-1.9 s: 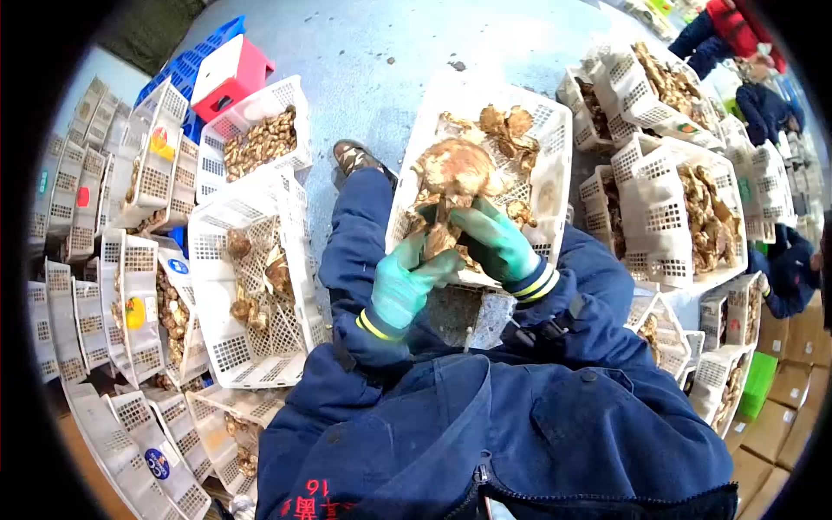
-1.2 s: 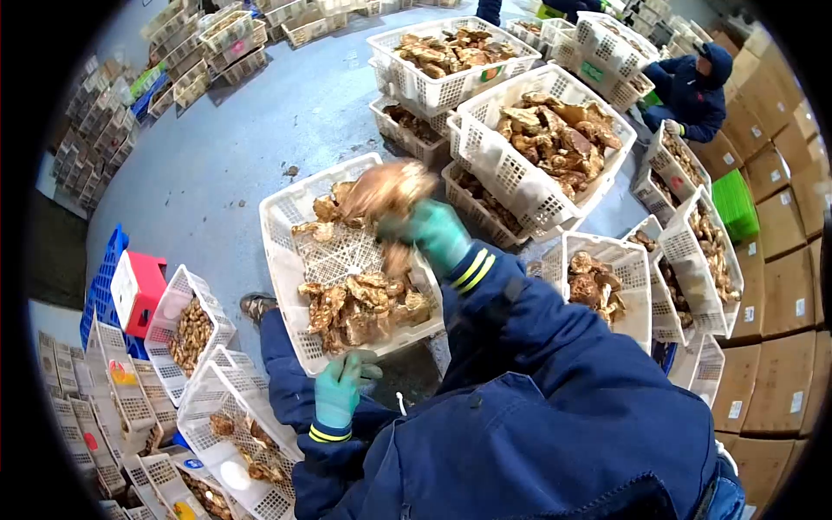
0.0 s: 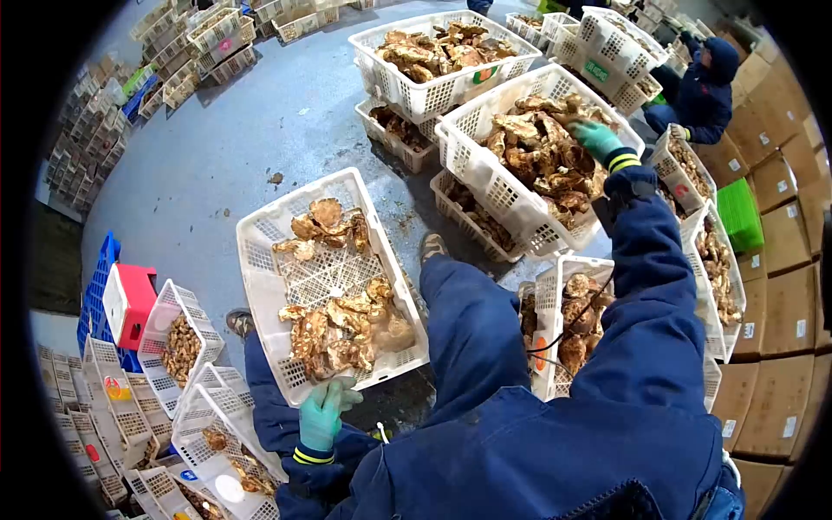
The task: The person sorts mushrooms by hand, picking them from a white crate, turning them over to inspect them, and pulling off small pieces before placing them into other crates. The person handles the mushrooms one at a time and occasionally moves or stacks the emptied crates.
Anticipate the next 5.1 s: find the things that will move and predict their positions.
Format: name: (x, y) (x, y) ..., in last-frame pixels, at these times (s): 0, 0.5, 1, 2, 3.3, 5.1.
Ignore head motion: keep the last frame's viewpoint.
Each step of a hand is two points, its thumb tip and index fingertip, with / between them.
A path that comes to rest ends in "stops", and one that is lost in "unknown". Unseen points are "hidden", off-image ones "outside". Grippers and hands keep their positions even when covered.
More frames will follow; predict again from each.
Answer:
brown open-capped mushroom: (328, 216) (328, 216) (328, 216) (328, 216) (234, 472) (240, 473)
large pale flat-capped mushroom: hidden hidden hidden hidden (299, 349) (267, 354)
left hand: (333, 382)/(349, 384) (328, 390)/(343, 389) (333, 387)/(346, 385) (312, 388)/(316, 377) (205, 443)/(219, 423) (255, 395)/(289, 380)
right hand: (575, 139)/(565, 128) (586, 142)/(591, 136) (597, 104)/(598, 104) (330, 236)/(334, 220) (309, 362)/(289, 339) (281, 355)/(270, 350)

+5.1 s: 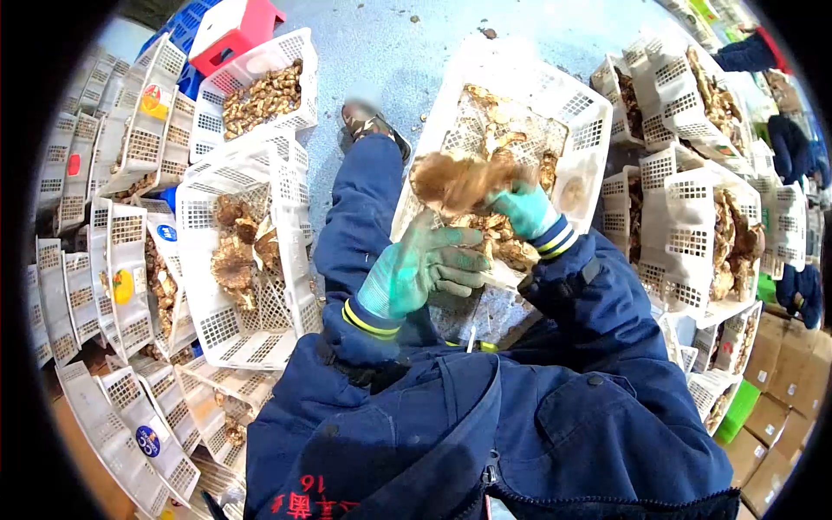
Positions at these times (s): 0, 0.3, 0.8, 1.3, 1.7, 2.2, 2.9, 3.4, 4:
large pale flat-capped mushroom: (462, 182) (432, 229) (424, 199) (469, 200) (480, 193) (410, 228) (690, 261) (646, 411) (610, 400)
left hand: (424, 218)/(470, 231) (421, 266)/(434, 241) (406, 243)/(408, 217) (420, 276)/(442, 232) (389, 252)/(421, 239) (415, 259)/(425, 237) (464, 268)/(472, 234) (507, 273)/(505, 254) (485, 265)/(489, 253)
right hand: (481, 199)/(470, 182) (481, 220)/(472, 166) (442, 272)/(441, 239) (509, 252)/(470, 262) (523, 253)/(483, 261) (464, 299)/(461, 255) (656, 333)/(668, 324) (623, 419)/(620, 423) (608, 412)/(610, 408)

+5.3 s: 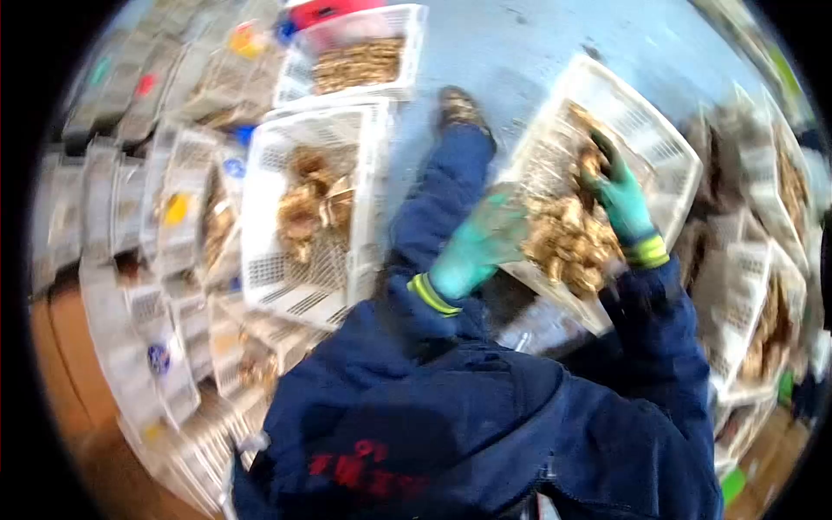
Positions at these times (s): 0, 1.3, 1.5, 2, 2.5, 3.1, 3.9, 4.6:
short stubby mushroom: (590, 162) (431, 248) (450, 232) (355, 188) (341, 239) (264, 212) hidden hidden
white plastic crate: (309, 214) (309, 214) (309, 214) (309, 214) (303, 215) (330, 223) stops
brown mushroom with pale gills: hidden hidden hidden hidden hidden hidden (538, 228) (515, 191)
left hand: (509, 233)/(516, 194) (376, 268)/(405, 226) (413, 242)/(459, 206) (345, 182)/(356, 169) (340, 241)/(348, 226) (252, 206)/(267, 195) (468, 221)/(493, 209) (523, 261)/(541, 250)
right hand: (585, 179)/(593, 139) (444, 305)/(442, 267) (491, 277)/(486, 257) (576, 221)/(573, 221) (541, 211)/(536, 203) (557, 219)/(551, 210) (569, 225)/(577, 202) (567, 248)/(575, 227)

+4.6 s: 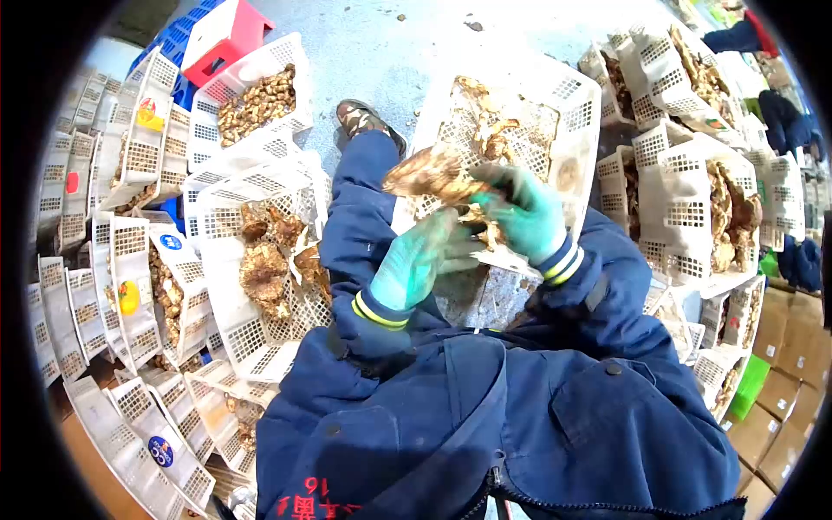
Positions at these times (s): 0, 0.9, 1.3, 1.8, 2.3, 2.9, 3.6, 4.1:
brown mushroom with pale gills: (432, 177) (280, 250) stops
round reddish-capped mushroom: hidden (469, 185) (486, 146) (497, 170) (554, 192) hidden hidden hidden
small mottled mushroom: hidden hidden hidden hidden hidden hidden (514, 171) (422, 191)
left hand: (440, 228)/(458, 214) (291, 240)/(327, 231) (394, 217)/(419, 211) (468, 251)/(486, 254) (505, 272)/(497, 283) (438, 224)/(441, 203) (436, 209)/(443, 201) (422, 227)/(433, 205)
right hand: (480, 202)/(480, 180) (482, 183)/(474, 166) (487, 153)/(480, 155) (485, 211)/(460, 213) (514, 246)/(504, 233) (703, 174)/(687, 163) (508, 169)/(512, 165) (482, 261)/(452, 228)

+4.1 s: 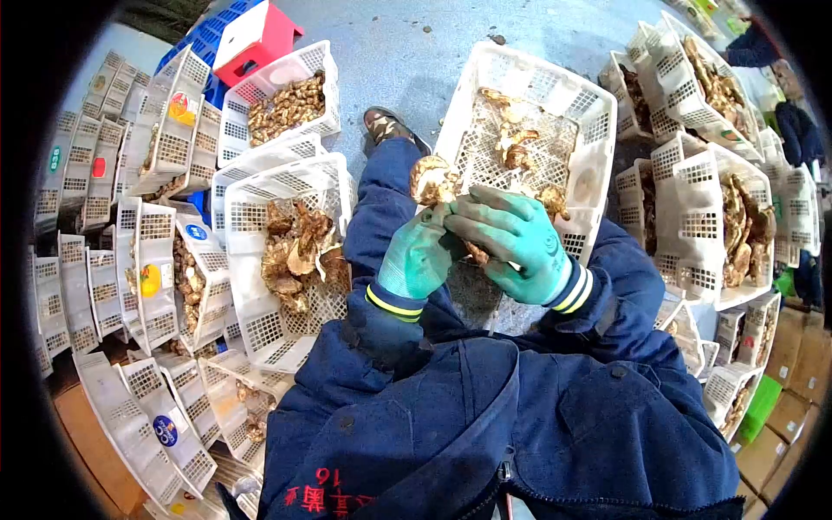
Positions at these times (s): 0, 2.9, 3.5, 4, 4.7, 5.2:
large cracked-cap mushroom: hidden hidden (505, 209) (508, 216) (438, 195) (568, 176)
left hand: (439, 225)/(451, 205) (439, 232)/(441, 188) (426, 185)/(443, 182) (445, 211)/(465, 206) (446, 232)/(448, 211) (490, 248)/(505, 224)
right hand: (493, 256)/(464, 221) (605, 166)/(595, 158) (497, 221)/(508, 212) (522, 195)/(514, 188) (491, 242)/(492, 207) (557, 228)/(562, 229)

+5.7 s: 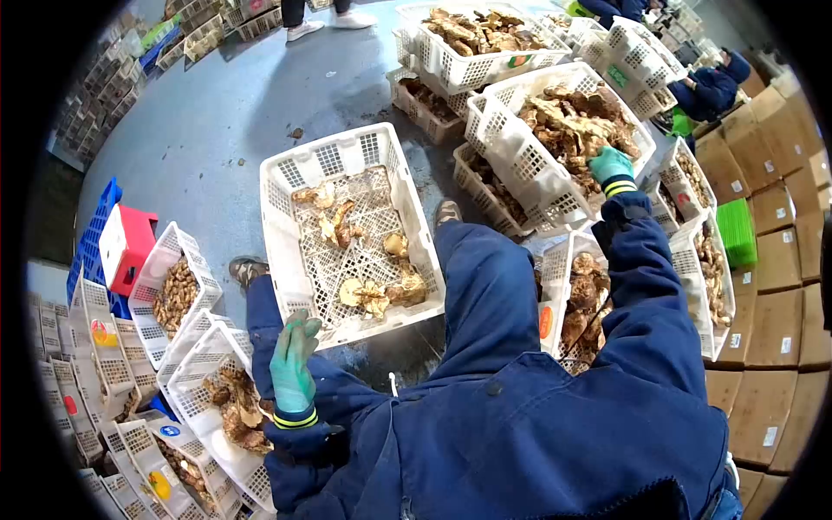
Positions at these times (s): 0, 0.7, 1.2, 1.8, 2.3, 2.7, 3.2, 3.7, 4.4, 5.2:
medium tan-capped mushroom: hidden (346, 294) (354, 281) (297, 306) (214, 384) (214, 384) (214, 384) (214, 384) (214, 384) hidden
pale long-stemmed mushroom: hidden hidden (363, 305) (363, 305) (324, 300) (273, 335) (237, 347) (232, 343) (243, 356) (240, 343)
dark mottled mushroom: (395, 246) (395, 246) (395, 246) (395, 246) (395, 246) (395, 246) (393, 249) (372, 242) (320, 282) (271, 327)
left hand: (291, 332)/(300, 317) (264, 329)/(276, 317) (274, 324)/(281, 312) (282, 340)/(286, 329) (241, 358)/(264, 333) (293, 344)/(289, 324) (240, 344)/(247, 328) (245, 341)/(236, 326) (245, 360)/(251, 336) (251, 362)/(258, 343)
right hand: (590, 160)/(598, 156) (352, 278)/(358, 265) (353, 284)/(359, 279) (328, 298)/(324, 292) (338, 296)/(337, 301) (306, 328)/(293, 338) (380, 255)/(383, 241) (363, 246)/(357, 233) (320, 302)/(291, 279) (269, 339)/(254, 330)

